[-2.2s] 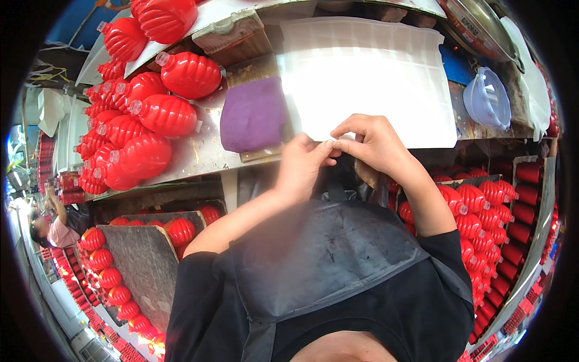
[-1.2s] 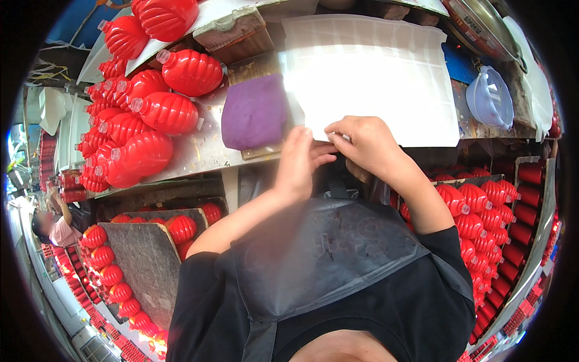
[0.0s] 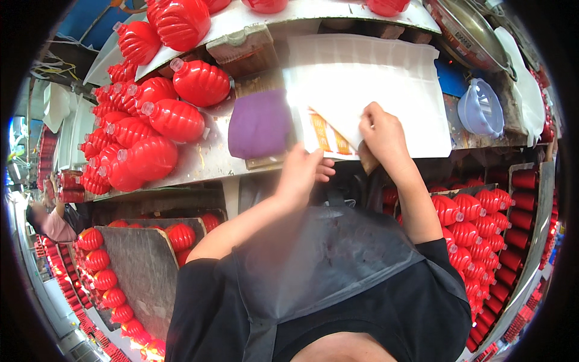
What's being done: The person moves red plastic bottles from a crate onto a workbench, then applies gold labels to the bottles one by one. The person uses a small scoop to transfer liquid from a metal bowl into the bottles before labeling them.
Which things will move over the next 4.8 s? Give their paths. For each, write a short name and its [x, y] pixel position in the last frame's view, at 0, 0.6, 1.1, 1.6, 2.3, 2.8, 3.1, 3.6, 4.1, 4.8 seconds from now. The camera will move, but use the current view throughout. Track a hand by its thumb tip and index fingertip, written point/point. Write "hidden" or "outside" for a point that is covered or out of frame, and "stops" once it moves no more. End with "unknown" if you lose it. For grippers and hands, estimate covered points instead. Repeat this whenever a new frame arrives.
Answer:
white cover sheet: [366, 98] [391, 86] [399, 87] [390, 72] [411, 89] [408, 87] [407, 86] [407, 84] [411, 86] [413, 86]
brown flat scraper: [367, 159] [417, 149] [431, 147] [376, 118] [418, 120] [416, 120] [415, 120] [415, 119] [416, 122] [420, 123]
left hand: [320, 149]/[323, 149] [323, 153]/[326, 156] [318, 170]/[318, 168] [333, 98]/[337, 86] [347, 78]/[351, 60] [384, 52]/[377, 35] [383, 53]/[374, 48] [375, 50]/[370, 41] [380, 52]/[375, 51] [378, 52]/[374, 48]
right hand: [363, 118]/[365, 117] [436, 119]/[437, 120] [448, 120]/[449, 120] [367, 88]/[381, 87] [426, 83]/[426, 82] [418, 82]/[420, 80] [418, 82]/[420, 80] [419, 81]/[419, 80] [421, 84]/[422, 83] [425, 87]/[425, 85]

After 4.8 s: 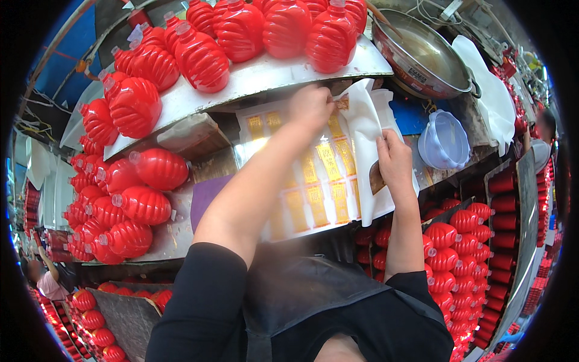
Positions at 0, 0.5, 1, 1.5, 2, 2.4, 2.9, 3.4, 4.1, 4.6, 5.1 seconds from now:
white cover sheet: [366, 140] [365, 142] [365, 142] [365, 142] [366, 143] [363, 144] [360, 145] [361, 145] [397, 137] [431, 135] [476, 117]
brown flat scraper: [376, 177] [375, 178] [375, 178] [374, 179] [376, 177] [373, 177] [369, 178] [370, 177] [417, 160] [458, 160] [523, 151]
gold label: [341, 103] [342, 102] [342, 103] [345, 102] [340, 101] [338, 130] [313, 118] hidden hidden hidden hidden
left hand: [329, 107]/[326, 103] [330, 105]/[329, 102] [332, 106]/[331, 103] [337, 108]/[333, 105] [338, 106]/[327, 110] [337, 127]/[339, 115] [310, 123]/[313, 111] [307, 120]/[305, 115] [322, 151]/[327, 138] [314, 159]/[319, 142] [227, 188]/[231, 176]
right hand: [379, 138]/[379, 135] [379, 139]/[379, 135] [379, 139]/[379, 135] [378, 139]/[378, 136] [380, 139]/[380, 135] [376, 140]/[376, 136] [372, 140]/[371, 135] [373, 139]/[373, 134] [420, 118]/[422, 118] [465, 114]/[466, 107] [532, 108]/[528, 100]

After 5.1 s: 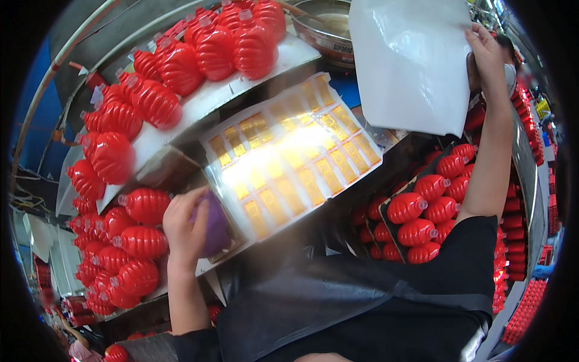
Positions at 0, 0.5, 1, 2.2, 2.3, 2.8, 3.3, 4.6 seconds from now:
white cover sheet: [412, 62] [462, 13] [425, 36] stops
red ribbed bottle: [147, 206] [147, 206] [147, 206] [147, 206] [147, 206] [146, 207] [143, 206] [191, 193]
brown flat scraper: [473, 72] [475, 41] [406, 112] [293, 187] [289, 181] [228, 190] [160, 200] hidden
left hand: [203, 202]/[203, 191] [174, 237]/[172, 230] [195, 239]/[190, 228] [215, 240]/[198, 225] [216, 240]/[198, 225] [195, 253]/[182, 243] [165, 257]/[145, 248] [187, 211]/[159, 193]
right hand: [465, 27]/[459, 22] [483, 29]/[483, 27] [391, 94]/[395, 89] [262, 170]/[270, 177] [258, 166]/[265, 173] [131, 196]/[130, 179] [123, 193]/[128, 179] [276, 239]/[266, 230]

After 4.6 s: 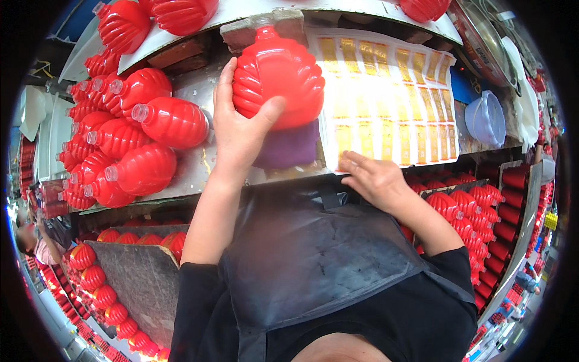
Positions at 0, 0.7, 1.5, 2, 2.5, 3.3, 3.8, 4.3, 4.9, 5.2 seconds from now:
brown flat scraper: hidden [407, 129] [360, 120] [329, 116] [349, 138] [356, 133] [344, 141] [340, 142] [352, 129] [352, 114]
gold label: [344, 147] [353, 70] [278, 79] stops
left hand: [281, 100]/[236, 63] [284, 106]/[237, 67] [276, 65]/[253, 46] [284, 88]/[266, 45] [274, 91]/[242, 44] [251, 84]/[240, 54] [271, 90]/[247, 57] [278, 92]/[246, 57] [276, 94]/[249, 58] [274, 90]/[245, 57]
right hand: [349, 178]/[346, 164] [367, 71]/[362, 77] [301, 149]/[297, 120] [290, 80]/[285, 50] [304, 92]/[304, 44] [316, 80]/[306, 48] [296, 92]/[303, 43] [292, 96]/[303, 44] [312, 70]/[302, 45] [317, 49]/[306, 39]

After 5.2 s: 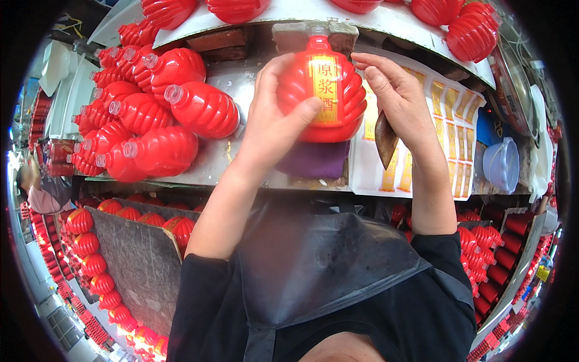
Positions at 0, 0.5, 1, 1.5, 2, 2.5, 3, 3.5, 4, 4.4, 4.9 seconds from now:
brown flat scraper: [385, 139] [383, 133] [374, 133] [375, 133] [376, 135] [376, 135] [337, 73] [326, 143] [367, 112] [333, 33] [310, 140]
gold label: [326, 90] [326, 90] [327, 91] [327, 92] [327, 92] [328, 93] [327, 105] [324, 89] stops
left hand: [318, 101]/[292, 60] [314, 97]/[286, 55] [327, 104]/[315, 52] [327, 106]/[317, 53] [327, 108]/[316, 55] [326, 110]/[317, 55] [324, 108]/[313, 48] [311, 93]/[297, 52] [309, 102]/[284, 56] [311, 118]/[286, 60] [286, 97]/[291, 66]
right hand: [366, 69]/[355, 56] [362, 62]/[350, 57] [342, 90]/[335, 53] [339, 95]/[332, 52] [341, 101]/[332, 55] [340, 103]/[335, 56] [338, 78]/[325, 55] [348, 142]/[344, 142] [369, 116]/[370, 97] [335, 29]/[331, 10] [329, 158]/[317, 152]

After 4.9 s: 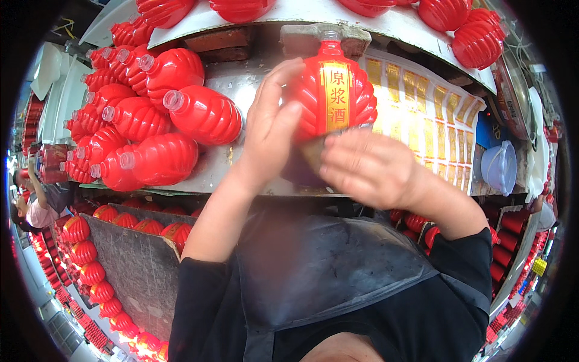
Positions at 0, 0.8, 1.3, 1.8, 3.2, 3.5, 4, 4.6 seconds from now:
red ribbed bottle: [333, 96] [331, 100] [338, 110] [342, 120] [338, 114] [337, 114] [338, 115] [328, 109]
brown flat scraper: [321, 151] [342, 58] [357, 70] [368, 78] [369, 63] [371, 88] [386, 71] [345, 137]
gold label: [337, 97] [334, 102] [341, 118] [343, 131] [339, 123] [339, 124] [339, 126] [331, 106]
left hand: [295, 105]/[300, 71] [323, 93]/[303, 45] [350, 112]/[314, 36] [352, 113]/[330, 53] [346, 111]/[318, 39] [350, 114]/[323, 39] [348, 112]/[321, 38] [328, 60]/[319, 42]
right hand: [340, 169]/[330, 164] [353, 60]/[349, 37] [363, 67]/[358, 43] [377, 83]/[380, 54] [371, 63]/[377, 35] [368, 86]/[378, 59] [384, 71]/[395, 42] [361, 146]/[355, 148]

